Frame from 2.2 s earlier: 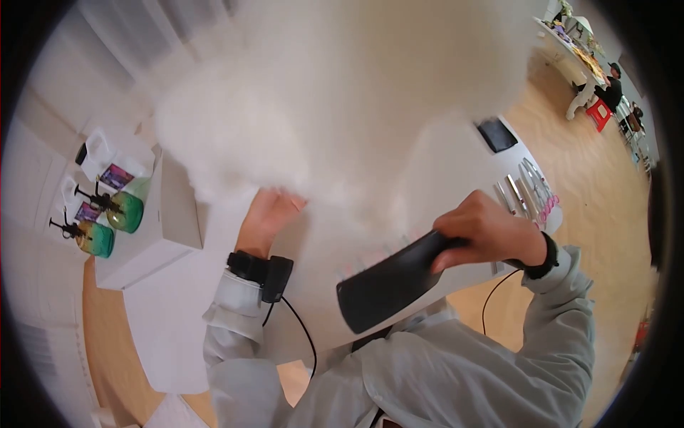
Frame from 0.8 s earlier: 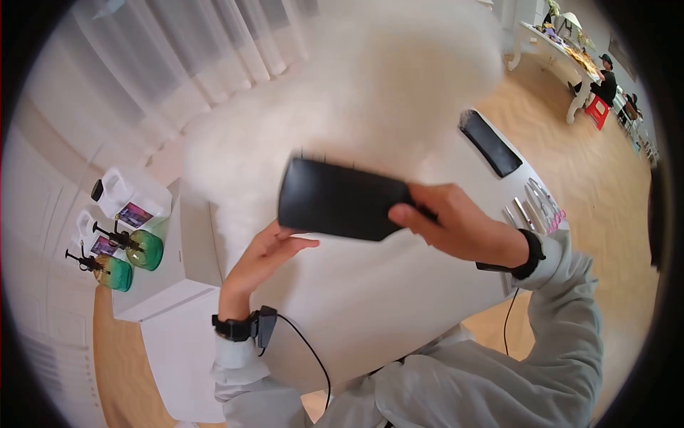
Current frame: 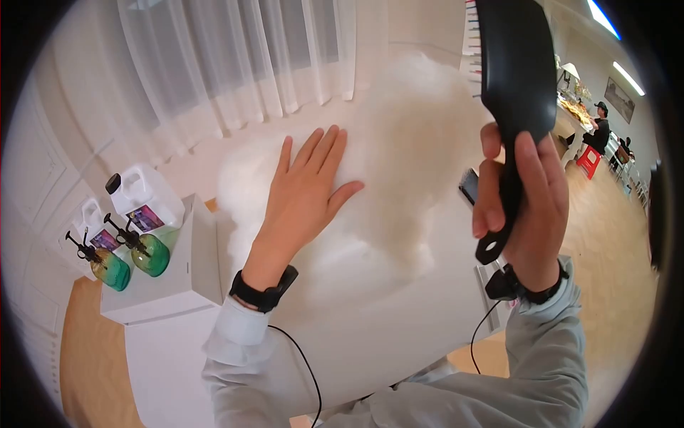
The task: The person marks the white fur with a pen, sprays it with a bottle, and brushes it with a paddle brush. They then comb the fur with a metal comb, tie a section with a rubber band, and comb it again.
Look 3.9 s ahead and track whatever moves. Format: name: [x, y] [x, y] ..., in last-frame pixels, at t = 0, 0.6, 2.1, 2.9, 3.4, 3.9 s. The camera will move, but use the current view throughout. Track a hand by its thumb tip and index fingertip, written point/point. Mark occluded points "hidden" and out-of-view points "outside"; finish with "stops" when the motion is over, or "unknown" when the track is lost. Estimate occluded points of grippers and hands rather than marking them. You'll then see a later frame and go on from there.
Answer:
black paddle brush: [518, 91] [343, 246] [233, 281] [226, 255] [311, 205] [300, 309]
left hand: [355, 182]/[343, 131] [323, 149]/[308, 86] [244, 323]/[241, 291] [238, 299]/[227, 263] [280, 248]/[258, 210] [268, 277]/[239, 229]
right hand: [523, 135]/[492, 128] [411, 296]/[404, 288] [273, 294]/[267, 291] [273, 305]/[262, 295] [339, 247]/[332, 233] [340, 308]/[336, 299]

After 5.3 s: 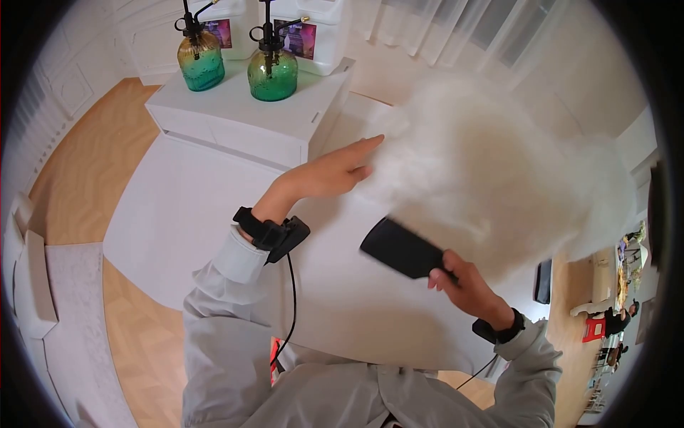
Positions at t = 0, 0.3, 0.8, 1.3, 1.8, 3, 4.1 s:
black paddle brush: [411, 254] [435, 196] [383, 195] [377, 179] [443, 222] [447, 298] [540, 278]
left hand: [370, 172]/[379, 138] [359, 200]/[364, 151] [308, 182]/[311, 181] [295, 164]/[294, 165] [353, 173]/[363, 163] [417, 186]/[436, 185] [491, 269]/[513, 262]
right hand: [435, 271]/[442, 270] [450, 252]/[447, 244] [409, 222]/[405, 217] [410, 221]/[404, 208] [483, 276]/[476, 259] [470, 315]/[473, 303] [554, 309]/[555, 304]

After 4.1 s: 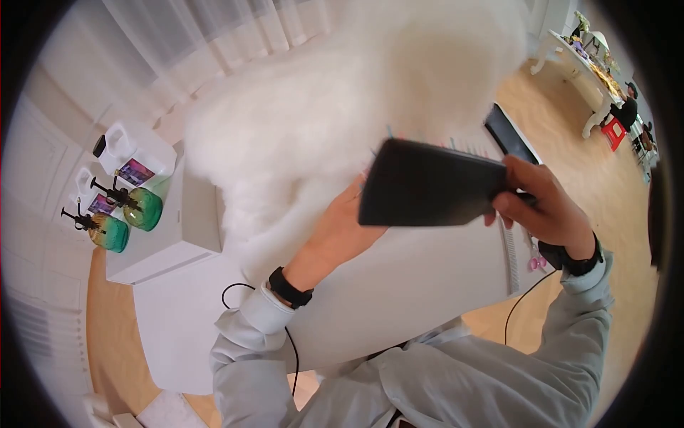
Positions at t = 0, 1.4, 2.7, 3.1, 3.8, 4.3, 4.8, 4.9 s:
black paddle brush: [444, 187] [347, 225] [320, 215] [355, 268] [479, 201] [472, 200] [481, 239] [490, 215]
left hand: [393, 213]/[411, 187] [268, 227]/[275, 186] [241, 239]/[252, 216] [239, 237]/[248, 222] [367, 209]/[364, 198] [415, 232]/[415, 209] [405, 260]/[419, 224] [394, 257]/[414, 232]
right hand: [494, 208]/[495, 199] [385, 240]/[402, 222] [366, 240]/[375, 209] [396, 268]/[406, 240] [510, 210]/[529, 207] [504, 205]/[517, 206] [511, 235]/[521, 222] [520, 216]/[527, 215]

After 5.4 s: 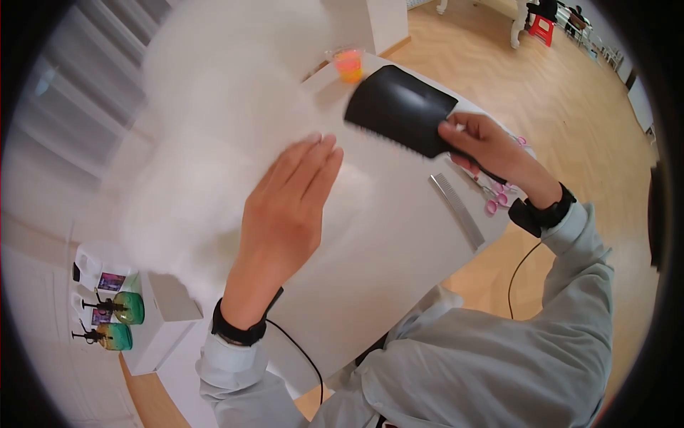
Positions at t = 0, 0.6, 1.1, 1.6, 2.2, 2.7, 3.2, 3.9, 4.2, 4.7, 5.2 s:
black paddle brush: [415, 118] [414, 147] [419, 163] [400, 142] [395, 156] [387, 148] [388, 167] [308, 214] [152, 169] [116, 205] [142, 317]
left hand: [309, 188]/[341, 152] [350, 214]/[364, 192] [297, 191]/[312, 159] [311, 219]/[329, 183] [256, 207]/[280, 160] [281, 199]/[308, 142] [335, 230]/[349, 207] [179, 243]/[167, 207] [149, 232]/[120, 210] [128, 265]/[119, 246] [117, 322]/[104, 307]
right hand: [438, 138]/[449, 155] [441, 149]/[452, 165] [441, 160]/[461, 169] [430, 147]/[449, 162] [422, 147]/[450, 165] [416, 147]/[430, 172] [427, 169]/[442, 147] [359, 217]/[370, 189] [190, 200]/[207, 199] [147, 234]/[153, 224] [151, 322]/[158, 316]

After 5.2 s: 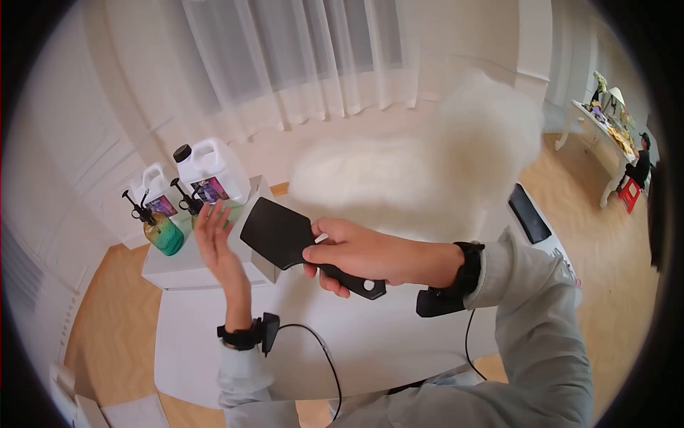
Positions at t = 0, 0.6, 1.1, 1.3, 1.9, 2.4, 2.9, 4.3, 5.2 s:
black paddle brush: [291, 241] [314, 212] [450, 113] [358, 171] [509, 86] [389, 248] [441, 105] [314, 249] [390, 222]
left hand: [218, 225]/[211, 203] [257, 223]/[249, 203] [280, 208]/[268, 183] [280, 214]/[266, 188] [293, 211]/[279, 182] [300, 214]/[286, 184] [300, 213]/[284, 184] [303, 288]/[293, 257] [288, 282]/[292, 265]
right hand: [305, 251]/[307, 251] [346, 252]/[339, 233] [455, 149]/[454, 137] [371, 203]/[372, 198] [516, 142]/[515, 113] [426, 274]/[419, 266] [453, 134]/[447, 124] [360, 277]/[353, 264] [412, 255]/[422, 249]

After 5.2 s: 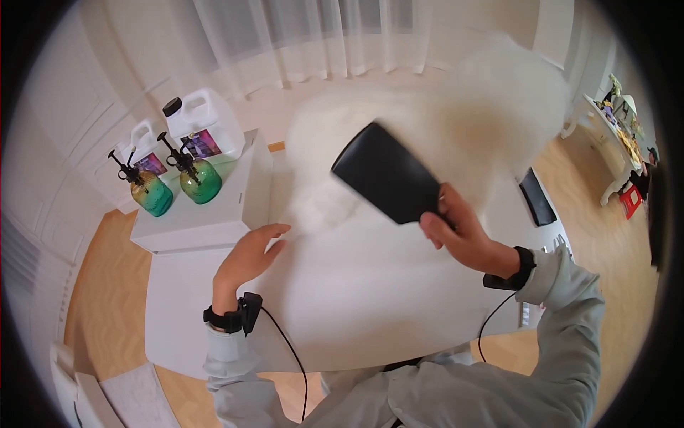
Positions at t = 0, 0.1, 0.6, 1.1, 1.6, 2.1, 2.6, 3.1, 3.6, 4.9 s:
black paddle brush: [398, 182] [371, 243] [325, 180] [402, 218] [453, 263] [483, 301] [559, 198] [538, 179] [535, 186] [536, 178]
left hand: [281, 244]/[286, 225] [279, 226]/[287, 209] [294, 238]/[295, 205] [280, 223]/[279, 190] [337, 188]/[347, 145] [351, 190]/[355, 148] [353, 192]/[357, 149] [343, 198]/[350, 156] [345, 198]/[352, 157] [393, 157]/[404, 173]
right hand: [421, 220]/[431, 215] [406, 259]/[408, 243] [357, 221]/[362, 204] [430, 246]/[438, 230] [476, 268]/[480, 251] [506, 305]/[504, 294] [567, 227]/[564, 216] [543, 198]/[546, 192] [538, 205]/[543, 198] [438, 164]/[425, 168]

